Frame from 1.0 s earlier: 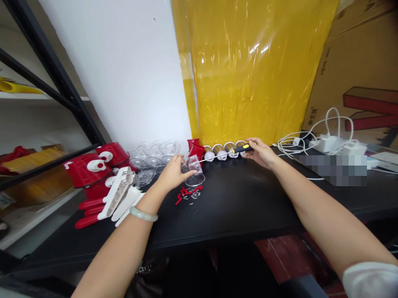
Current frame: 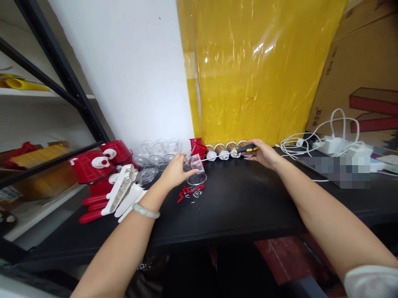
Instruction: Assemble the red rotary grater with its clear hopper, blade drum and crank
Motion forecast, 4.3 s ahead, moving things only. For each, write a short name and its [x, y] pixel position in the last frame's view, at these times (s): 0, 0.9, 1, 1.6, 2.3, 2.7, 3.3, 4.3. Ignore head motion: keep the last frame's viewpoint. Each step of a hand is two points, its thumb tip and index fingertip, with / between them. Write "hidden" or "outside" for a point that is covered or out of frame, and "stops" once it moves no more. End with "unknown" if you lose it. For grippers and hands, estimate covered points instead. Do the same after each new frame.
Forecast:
black and yellow screwdriver: [236, 152] [234, 165] [234, 165] [235, 164] [240, 156] stops
left hand: [198, 170]/[189, 162] [198, 171]/[189, 164] [198, 171]/[190, 164] [200, 170]/[189, 159] [210, 178]/[206, 176] [207, 174]/[205, 176] stops
right hand: [251, 141]/[250, 145] [246, 148]/[248, 153] [244, 149]/[246, 155] [246, 148]/[248, 154] [255, 140]/[257, 147] stops

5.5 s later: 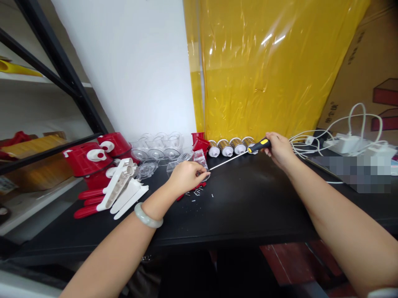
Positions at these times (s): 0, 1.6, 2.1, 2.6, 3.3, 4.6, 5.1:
black and yellow screwdriver: [246, 152] [250, 146] [251, 147] [248, 150] [247, 146] stops
right hand: [264, 134]/[266, 141] [272, 134]/[274, 140] [272, 136]/[273, 142] stops

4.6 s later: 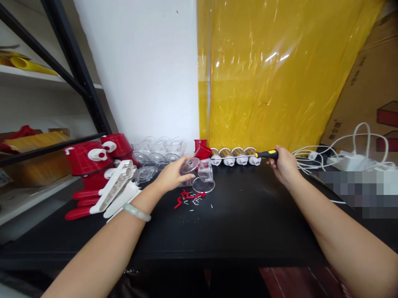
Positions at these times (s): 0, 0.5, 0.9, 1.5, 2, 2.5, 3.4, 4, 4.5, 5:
clear plastic hopper: [198, 173] [199, 173] [199, 173] [197, 167] [197, 166] [198, 164] [195, 165] stops
right hand: [274, 145]/[276, 153] [273, 146]/[274, 154] [272, 146]/[274, 154] [271, 146]/[272, 153] [271, 147]/[272, 154] [269, 147]/[271, 154] [270, 144]/[269, 150] stops

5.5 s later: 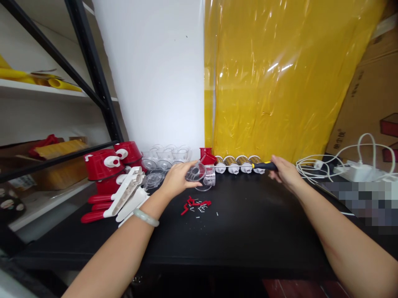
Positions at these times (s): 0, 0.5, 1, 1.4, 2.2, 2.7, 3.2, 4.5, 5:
black and yellow screwdriver: [250, 166] [249, 165] [249, 165] [249, 165] [250, 166] [250, 166] [249, 163] [252, 167] [261, 161]
right hand: [271, 157]/[272, 161] [272, 158]/[271, 160] [268, 159]/[271, 163] [268, 159]/[270, 165] [271, 157]/[272, 167] [272, 156]/[272, 166] [275, 156]/[269, 161] [272, 161]/[281, 172] [283, 154]/[287, 164]

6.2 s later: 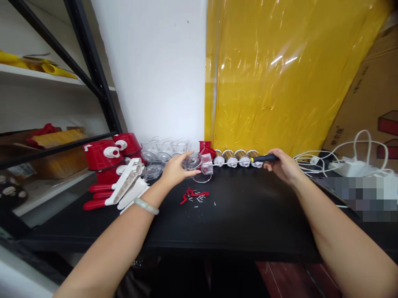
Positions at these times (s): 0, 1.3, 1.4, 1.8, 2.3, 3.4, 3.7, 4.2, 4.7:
black and yellow screwdriver: [249, 160] [247, 164] [247, 163] [247, 163] [247, 163] [257, 165] [251, 172] [237, 181] [238, 181]
clear plastic hopper: [199, 165] [198, 166] [197, 165] [197, 165] [199, 166] [197, 163] [195, 155] [214, 153] [227, 156]
left hand: [198, 172]/[193, 153] [198, 172]/[193, 153] [198, 172]/[192, 153] [198, 172]/[192, 153] [198, 172]/[192, 153] [196, 166]/[190, 151] [187, 152]/[186, 149] [216, 159]/[203, 153] [231, 165]/[218, 154]
right hand: [271, 150]/[270, 154] [266, 154]/[263, 160] [267, 155]/[263, 158] [267, 154]/[264, 159] [265, 157]/[263, 157] [275, 154]/[277, 161] [267, 162]/[269, 166] [254, 186]/[249, 178] [253, 183]/[247, 177]

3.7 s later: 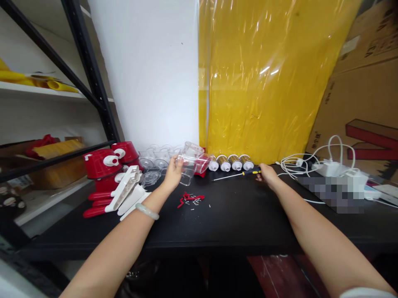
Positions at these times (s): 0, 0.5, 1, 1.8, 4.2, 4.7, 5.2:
black and yellow screwdriver: [241, 175] [228, 183] [229, 184] [228, 184] [218, 177] stops
clear plastic hopper: [191, 161] [208, 159] [221, 161] stops
white crank with red grip: [121, 192] [121, 192] [121, 192] [121, 192] [174, 169] [173, 173] [168, 170]
left hand: [183, 158]/[183, 156] [210, 164]/[199, 159] [224, 169]/[213, 160] [207, 175]/[202, 169] [180, 169]/[174, 166] [179, 165]/[178, 169] [171, 160]/[174, 166]
right hand: [256, 165]/[258, 169] [246, 188]/[241, 181] [245, 185]/[240, 180] [243, 185]/[240, 179] unknown

